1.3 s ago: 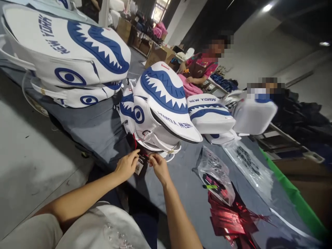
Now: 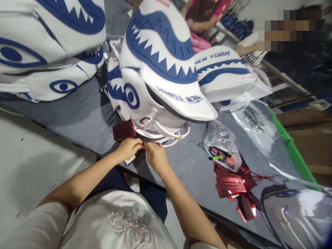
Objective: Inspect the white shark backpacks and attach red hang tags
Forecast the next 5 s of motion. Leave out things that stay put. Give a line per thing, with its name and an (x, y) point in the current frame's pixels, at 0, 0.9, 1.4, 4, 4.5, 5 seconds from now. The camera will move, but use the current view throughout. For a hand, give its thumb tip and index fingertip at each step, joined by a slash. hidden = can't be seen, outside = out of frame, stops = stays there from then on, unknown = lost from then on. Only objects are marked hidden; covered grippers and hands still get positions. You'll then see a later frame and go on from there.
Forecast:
red hang tag with barcode label: (133, 156) (134, 159) (134, 158) hidden hidden (145, 162)
clear plastic bag of tools: (222, 147) (222, 147) (222, 147) (207, 137) (211, 137) (216, 137)
left hand: (141, 146)/(140, 149) (140, 146)/(138, 149) (133, 144)/(135, 146) unknown
right hand: (146, 146)/(143, 149) (146, 146)/(142, 148) (144, 146)/(140, 148) (215, 138)/(220, 136) unknown

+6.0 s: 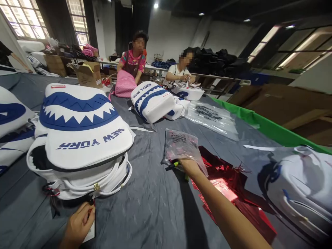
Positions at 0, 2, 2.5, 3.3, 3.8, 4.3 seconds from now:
red hang tag with barcode label: (89, 228) hidden hidden (79, 218) (61, 230) (56, 235)
green and black snips: (177, 164) (119, 108) (107, 89) hidden hidden hidden
right hand: (181, 161)/(175, 161) (120, 109)/(120, 111) (118, 106)/(121, 105) (90, 194)/(81, 192) (64, 223)/(61, 226) (75, 207)/(70, 209)

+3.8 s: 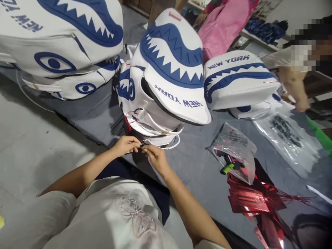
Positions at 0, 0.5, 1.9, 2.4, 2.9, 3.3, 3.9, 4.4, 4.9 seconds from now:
red hang tag with barcode label: (140, 152) (136, 153) (134, 158) stops
left hand: (140, 146)/(140, 147) (142, 146)/(143, 147) (139, 146)/(140, 149) (138, 147)/(140, 149) (138, 146)/(136, 152) stops
right hand: (145, 149)/(140, 150) (150, 144)/(145, 143) (144, 148)/(141, 148) stops

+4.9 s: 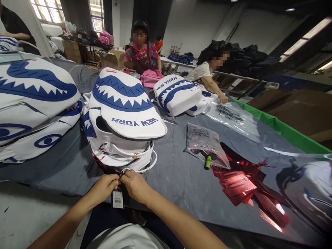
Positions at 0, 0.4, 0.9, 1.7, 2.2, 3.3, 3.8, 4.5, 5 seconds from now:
white shark backpack: (122, 159) (122, 159) (122, 159) (122, 159) (122, 159) (122, 159) (122, 159) (130, 156) (132, 154)
white shark backpack: (34, 93) (34, 93) (34, 93) (34, 93) (34, 93) (34, 93) (34, 93) (34, 93) outside
white shark backpack: (44, 138) (44, 138) (44, 138) (44, 138) (44, 138) (44, 138) (44, 138) (44, 138) (51, 143)
red hang tag with barcode label: (118, 198) (118, 196) (120, 197) (120, 197) (118, 195) (117, 196) (122, 185) (111, 201) (111, 201)
left hand: (118, 182)/(116, 187) (117, 183)/(116, 186) (117, 183)/(117, 188) (119, 185)/(119, 187) (120, 185)/(122, 184) (119, 186)/(121, 183) (118, 184)/(118, 185) (7, 168)/outside (41, 159)/(36, 158)

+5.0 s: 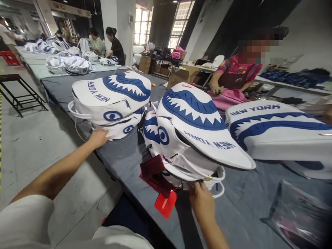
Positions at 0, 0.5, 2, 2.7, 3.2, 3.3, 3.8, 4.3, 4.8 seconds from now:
white shark backpack: (197, 124) (222, 122) (214, 122) stops
white shark backpack: (176, 173) (185, 151) (220, 172) stops
white shark backpack: (113, 95) (140, 138) hidden hidden hidden hidden hidden (134, 118) (134, 118)
white shark backpack: (118, 128) (161, 151) hidden (118, 153) stops
left hand: (111, 137)/(109, 135) (181, 167)/(173, 162) outside outside outside outside unknown
right hand: (191, 184)/(189, 183) (242, 206)/(243, 196) unknown

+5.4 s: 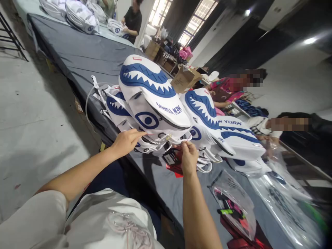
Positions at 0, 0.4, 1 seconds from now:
red hang tag with string: (172, 158) (180, 160) (183, 163)
left hand: (139, 135)/(146, 132) (140, 127)/(146, 126) (155, 130)/(158, 128)
right hand: (184, 140)/(185, 141) (190, 158)/(191, 156) (179, 159)/(177, 155)

